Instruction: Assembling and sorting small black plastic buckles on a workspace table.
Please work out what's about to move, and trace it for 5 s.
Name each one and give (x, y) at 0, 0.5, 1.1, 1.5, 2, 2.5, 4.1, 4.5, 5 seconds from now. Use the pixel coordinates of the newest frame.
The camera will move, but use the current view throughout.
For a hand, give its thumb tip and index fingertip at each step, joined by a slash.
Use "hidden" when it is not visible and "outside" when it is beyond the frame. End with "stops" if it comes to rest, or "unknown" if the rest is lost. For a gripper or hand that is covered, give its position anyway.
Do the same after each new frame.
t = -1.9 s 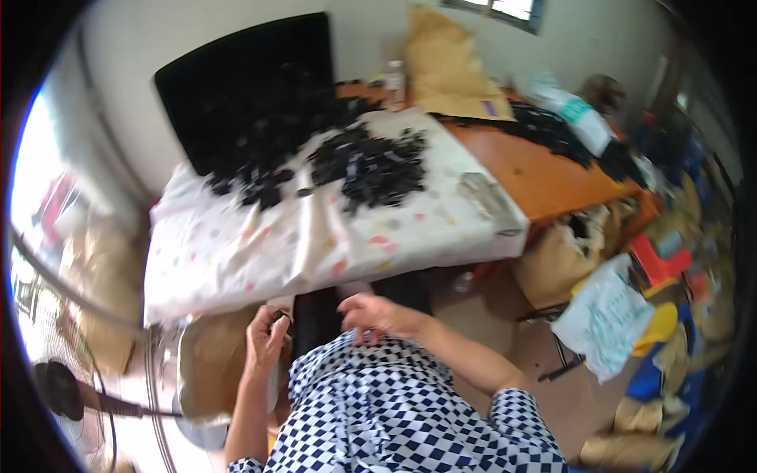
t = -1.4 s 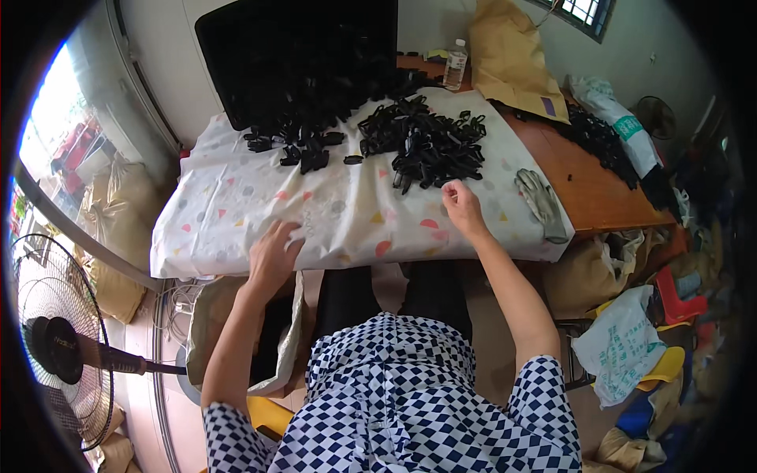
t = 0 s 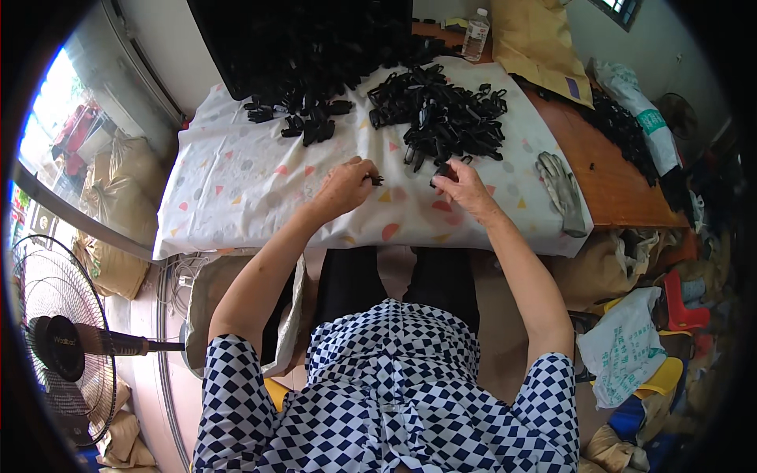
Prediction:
black plastic buckle body: (376, 180) (406, 185) (394, 183) (408, 222) (413, 258) (432, 284) (277, 289) hidden hidden
black plastic buckle loop: (442, 175) (437, 191) (422, 209) (437, 236) (425, 255) (439, 283) hidden hidden hidden
left hand: (367, 181)/(374, 175) (406, 196)/(411, 184) (383, 183)/(399, 177) (406, 234)/(410, 219) (414, 265)/(419, 246) (429, 290)/(432, 275) (271, 272)/(293, 266) (243, 283)/(238, 277) (347, 144)/(344, 125)
right hand: (434, 180)/(436, 176) (431, 192)/(436, 187) (426, 207)/(428, 205) (442, 233)/(445, 230) (434, 251)/(438, 250) (440, 282)/(441, 280) (290, 300)/(290, 288) (418, 140)/(421, 138) (504, 109)/(514, 106)

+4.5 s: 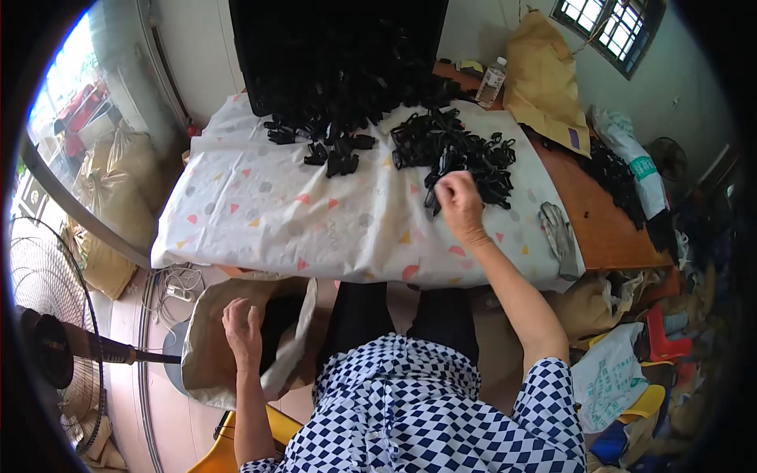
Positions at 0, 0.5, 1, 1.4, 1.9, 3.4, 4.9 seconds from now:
pile of black buckle loops: (455, 156) (455, 156) (451, 173) (456, 179) (456, 189) stops
bunch of black buckle bodies: hidden hidden hidden hidden hidden (325, 135) (338, 195)
left hand: (251, 309)/(245, 303) (373, 185)/(371, 165) (413, 120)/(408, 120) (438, 151)/(430, 141) (440, 176)/(431, 162) (290, 124)/(277, 122) (313, 175)/(306, 163)
right hand: (439, 188)/(442, 187) (511, 160)/(520, 157) (495, 142)/(501, 139) (473, 153)/(475, 148) (443, 128)/(452, 115) (356, 116)/(371, 114) (350, 183)/(350, 164)

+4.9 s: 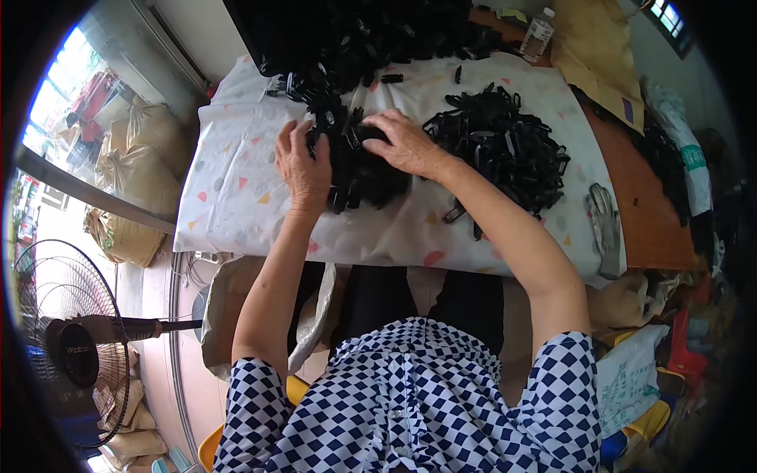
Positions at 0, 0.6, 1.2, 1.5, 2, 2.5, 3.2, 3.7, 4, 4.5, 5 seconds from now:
black plastic buckle body: hidden hidden hidden hidden hidden (444, 232) (444, 291) (448, 307) (450, 324) (456, 314) (440, 308)
black plastic buckle loop: hidden hidden (467, 179) (461, 191) (474, 192) (471, 221) (461, 295) (459, 309) (457, 326) (463, 317) (442, 310)
left hand: (323, 138)/(314, 125) (408, 165)/(420, 154) (413, 168)/(426, 156) (418, 165)/(424, 153) (448, 166)/(442, 150) (459, 243)/(458, 222) (446, 303)/(449, 283) (449, 318)/(453, 300) (448, 332)/(451, 317) (456, 325)/(458, 311) (448, 316)/(459, 305)
right hand: (367, 145)/(368, 122) (457, 212)/(452, 208) (459, 180)/(461, 171) (459, 190)/(461, 180) (476, 187)/(476, 176) (477, 226)/(473, 208) (463, 304)/(463, 288) (463, 312)/(463, 306) (462, 324)/(464, 321) (471, 315)/(451, 308) (454, 313)/(432, 322)

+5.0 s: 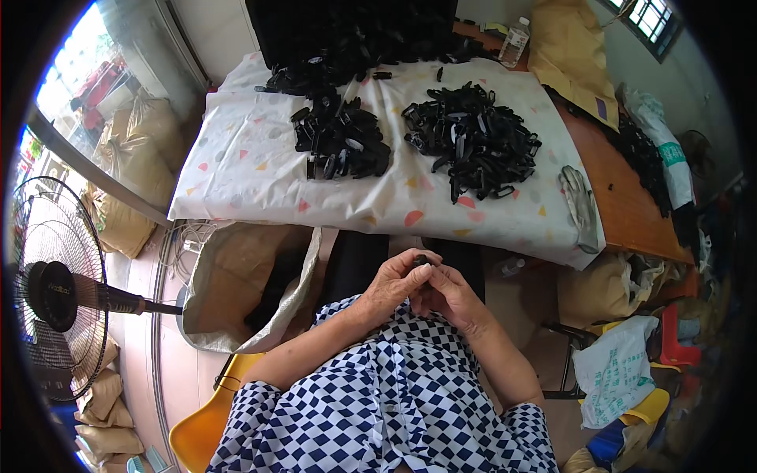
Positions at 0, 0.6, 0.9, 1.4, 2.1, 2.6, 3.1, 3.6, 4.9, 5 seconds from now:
black plastic buckle body: hidden hidden (366, 169) (393, 222) (386, 235) (402, 250) (407, 283) (385, 261) hidden hidden
black plastic buckle loop: hidden hidden (457, 172) (440, 190) (409, 219) (419, 249) (414, 284) (393, 266) hidden hidden
left hand: (429, 266)/(440, 261) (366, 176)/(363, 164) (373, 177)/(368, 162) (398, 228)/(397, 221) (393, 245)/(389, 230) (401, 261)/(402, 245) (403, 290)/(406, 274) (386, 272)/(386, 259) (385, 167)/(372, 157) (382, 169)/(371, 157)
right hand: (435, 265)/(415, 280) (447, 195)/(462, 191) (451, 176)/(462, 176) (412, 209)/(415, 196) (413, 226)/(410, 213) (421, 259)/(421, 249) (416, 285)/(422, 283) (399, 256)/(378, 268) (511, 202)/(509, 198) (510, 199)/(510, 197)

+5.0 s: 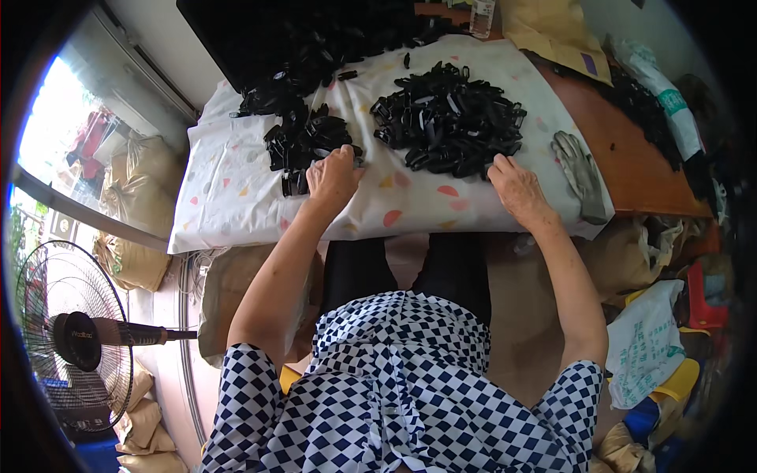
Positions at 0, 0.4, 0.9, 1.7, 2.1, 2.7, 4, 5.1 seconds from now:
black plastic buckle body: (356, 156) (362, 190) (372, 245) (372, 261) (397, 277) (411, 261) hidden hidden
black plastic buckle loop: (488, 171) (487, 177) (382, 242) (373, 261) (395, 280) (411, 271) hidden hidden
black plastic buckle body: hidden hidden hidden hidden hidden hidden (304, 185) (377, 215)
black plastic buckle loop: hidden hidden hidden hidden hidden hidden (407, 128) (387, 210)
left hand: (359, 171)/(345, 161) (369, 201)/(360, 189) (376, 256)/(371, 237) (375, 271)/(369, 253) (391, 288)/(391, 273) (405, 259)/(414, 250) (311, 181)/(306, 159) (379, 227)/(376, 211)
right hand: (499, 178)/(498, 176) (489, 181)/(493, 158) (397, 237)/(400, 232) (387, 256)/(390, 249) (403, 278)/(409, 274) (424, 254)/(398, 276) (401, 137)/(405, 125) (390, 216)/(389, 205)

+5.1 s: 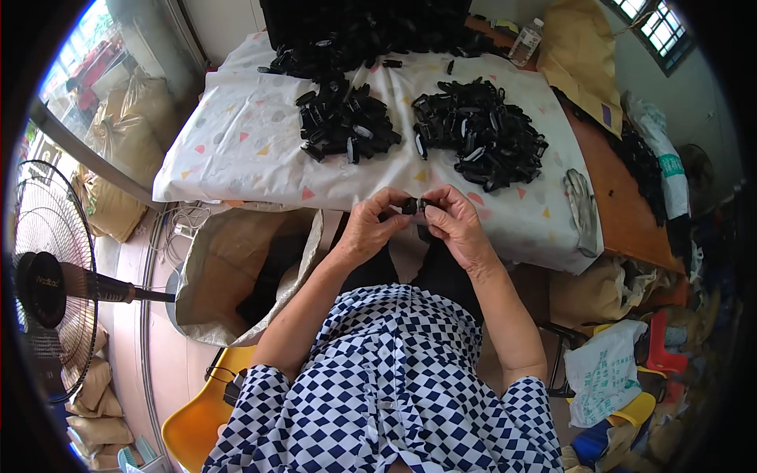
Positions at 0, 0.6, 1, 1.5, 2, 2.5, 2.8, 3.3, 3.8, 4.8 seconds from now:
black plastic buckle body: (408, 206) (420, 235) (418, 254) (374, 247) (308, 246) (312, 247) (300, 246) (305, 233) (310, 247) (301, 254)
black plastic buckle loop: (426, 203) (434, 237) (427, 256) (378, 254) (310, 249) (313, 249) (301, 248) (307, 234) (313, 248) (303, 254)
left hand: (408, 218)/(408, 201) (418, 246)/(420, 228) (416, 265)/(420, 249) (368, 248)/(375, 231) (303, 246)/(324, 235) (305, 242)/(326, 240) (292, 242)/(314, 238) (299, 247)/(300, 241) (317, 255)/(315, 235) (308, 257)/(311, 248)
right hand: (428, 210)/(428, 199) (437, 238)/(437, 233) (432, 255)/(431, 255) (385, 245)/(362, 254) (311, 246)/(315, 268) (313, 252)/(311, 262) (302, 253)/(307, 266) (305, 248)/(306, 239) (319, 252)/(314, 252) (310, 262)/(302, 267)

